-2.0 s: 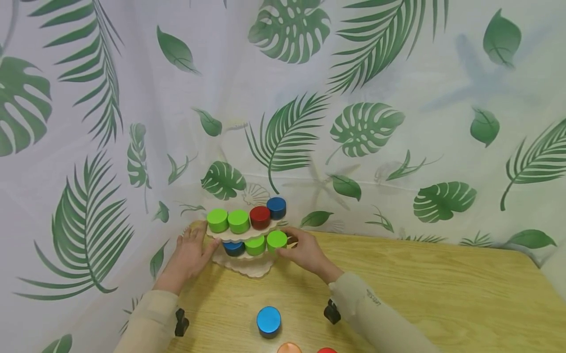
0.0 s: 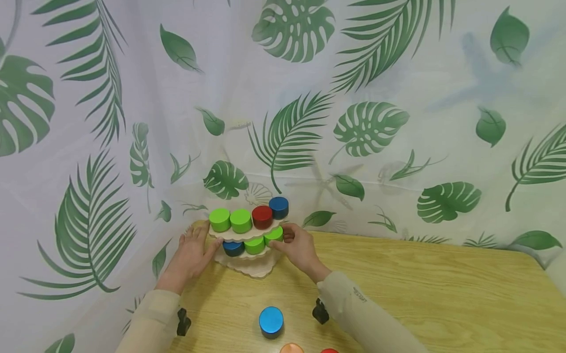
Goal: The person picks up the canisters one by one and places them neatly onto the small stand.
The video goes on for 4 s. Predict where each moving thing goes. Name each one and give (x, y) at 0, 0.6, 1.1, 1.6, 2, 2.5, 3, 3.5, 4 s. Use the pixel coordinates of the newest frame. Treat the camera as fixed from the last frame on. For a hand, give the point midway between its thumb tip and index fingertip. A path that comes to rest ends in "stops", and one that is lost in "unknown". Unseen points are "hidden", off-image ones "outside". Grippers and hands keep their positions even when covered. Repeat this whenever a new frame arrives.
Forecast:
right hand: (284, 229) (285, 229) (287, 237) (287, 260) (283, 281) (282, 295) (284, 299) (283, 304) (282, 305)

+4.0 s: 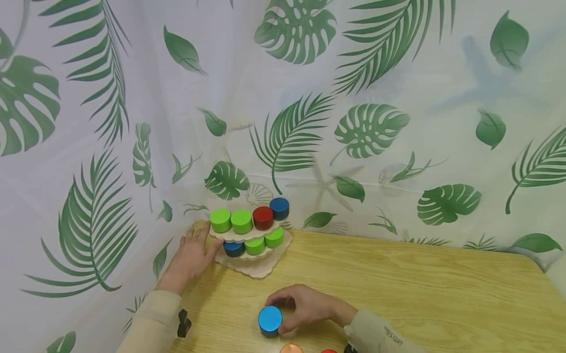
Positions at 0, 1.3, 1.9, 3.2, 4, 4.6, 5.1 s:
blue canister: (271, 320) (255, 275) (254, 273) (247, 266) stops
right hand: (282, 305) (266, 267) (266, 264) (264, 263) (275, 266) (292, 288) (309, 311)

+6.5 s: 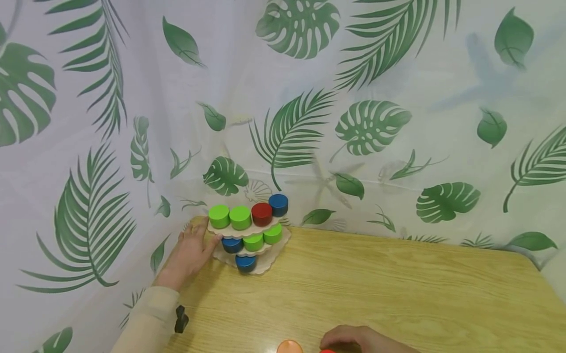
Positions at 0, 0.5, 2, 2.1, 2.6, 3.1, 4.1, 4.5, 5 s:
red canister: (327, 351) (326, 350) (279, 270) (277, 269) (270, 265) (265, 261) stops
right hand: (334, 338) (331, 339) (288, 262) (286, 261) (278, 257) (275, 253) (274, 252) (274, 251) (281, 254)

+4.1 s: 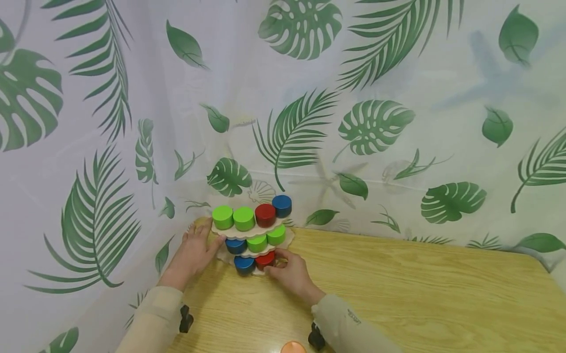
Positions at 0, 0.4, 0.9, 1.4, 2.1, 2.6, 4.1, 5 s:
orange canister: (293, 348) (293, 348) (293, 348) (293, 348) (293, 348) (293, 348) (297, 342) (296, 305)
right hand: (278, 253) (278, 252) (285, 255) (294, 275) (305, 316) (304, 331) (304, 329) (305, 293)

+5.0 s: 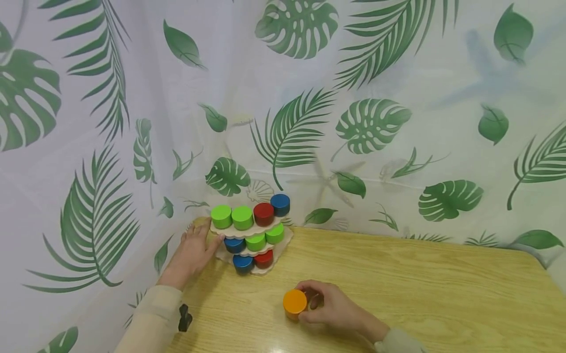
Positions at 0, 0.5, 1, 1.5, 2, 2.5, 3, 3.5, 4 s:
orange canister: (294, 304) (291, 274) (289, 261) (285, 254) (283, 250) stops
right hand: (304, 292) (301, 266) (297, 253) (295, 247) (291, 243) (289, 240) stops

